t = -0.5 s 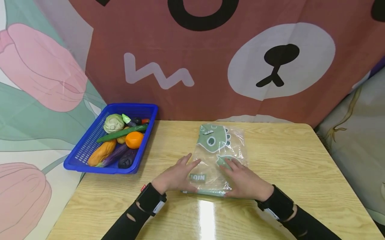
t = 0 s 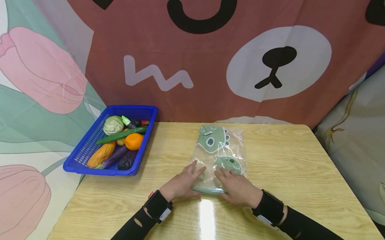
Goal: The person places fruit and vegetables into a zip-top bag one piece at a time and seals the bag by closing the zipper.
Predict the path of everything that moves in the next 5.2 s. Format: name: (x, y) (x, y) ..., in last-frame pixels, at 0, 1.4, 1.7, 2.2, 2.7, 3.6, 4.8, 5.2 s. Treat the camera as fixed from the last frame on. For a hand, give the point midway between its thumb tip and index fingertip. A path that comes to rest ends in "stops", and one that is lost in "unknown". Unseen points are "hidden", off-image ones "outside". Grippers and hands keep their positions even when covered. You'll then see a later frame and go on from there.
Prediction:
clear zip-top bag with green dinosaur print: (219, 159) (218, 156) (224, 161) (223, 166) (217, 161) (211, 155) (219, 163) (222, 165)
left hand: (205, 183) (199, 159) (198, 156) (201, 152) (194, 155) (189, 151) (158, 137) (138, 133)
right hand: (218, 183) (219, 166) (218, 177) (215, 157) (228, 149) (230, 147) (219, 143) (222, 143)

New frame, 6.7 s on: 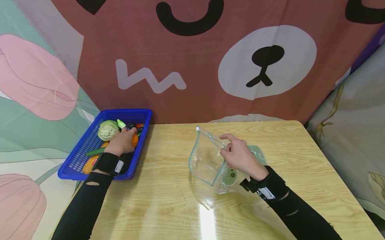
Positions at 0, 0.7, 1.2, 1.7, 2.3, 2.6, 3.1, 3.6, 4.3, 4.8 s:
orange: (134, 140) (163, 138) (201, 154) (213, 162) (224, 177) (251, 181) stops
green cucumber: (108, 149) (108, 149) (108, 149) (108, 149) (108, 149) (108, 149) (108, 149) (108, 149) (108, 149) (119, 147)
left hand: (136, 139) (168, 137) (207, 153) (218, 163) (222, 163) (220, 161) (195, 146) (160, 132) (132, 136) (130, 143)

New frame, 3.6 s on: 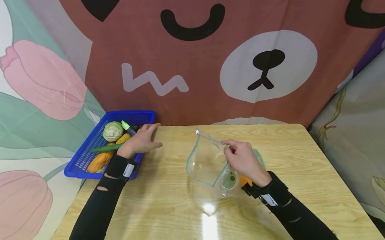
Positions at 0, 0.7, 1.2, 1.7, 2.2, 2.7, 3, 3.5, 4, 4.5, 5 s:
green cucumber: (117, 147) (117, 147) (121, 145) (127, 146) (127, 132) (156, 130) (176, 134) (200, 130) (213, 148) (210, 156) (220, 168)
left hand: (163, 133) (136, 137) (133, 143) (135, 148) (131, 133) (161, 128) (180, 131) (196, 130) (208, 148) (213, 160) (212, 158)

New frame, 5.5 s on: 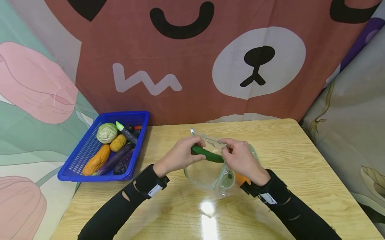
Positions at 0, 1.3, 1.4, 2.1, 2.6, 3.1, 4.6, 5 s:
green cucumber: (215, 157) (222, 169) stops
long purple eggplant: (114, 160) (114, 160) (114, 160) (114, 160) (114, 160) (129, 149) (121, 152) (112, 146)
left hand: (206, 156) (175, 142) (172, 142) (136, 140) (123, 157) (122, 159) (119, 155) (115, 148)

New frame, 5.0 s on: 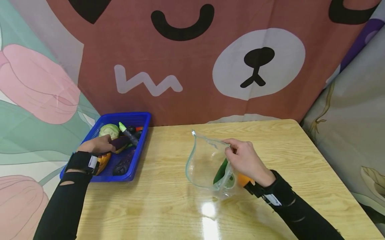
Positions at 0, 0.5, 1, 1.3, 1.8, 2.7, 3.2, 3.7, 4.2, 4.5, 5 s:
long purple eggplant: (114, 145) (139, 133) (167, 143) (183, 157) (205, 163) (224, 165) hidden hidden hidden hidden hidden
left hand: (116, 148) (143, 135) (170, 147) (185, 159) (205, 168) (217, 166) (209, 148) (165, 125) (140, 131) (135, 135) (136, 137)

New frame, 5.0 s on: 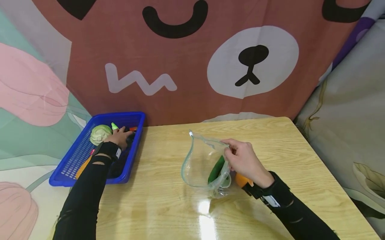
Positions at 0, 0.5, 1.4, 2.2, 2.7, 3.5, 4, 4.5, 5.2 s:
dark eggplant with bright green stem: (121, 134) (120, 134) (121, 138) (142, 129) (175, 151) (201, 161) (214, 155) (216, 167) (213, 166)
left hand: (129, 138) (129, 139) (121, 144) (151, 131) (182, 151) (204, 165) (212, 158) (217, 159) (185, 128)

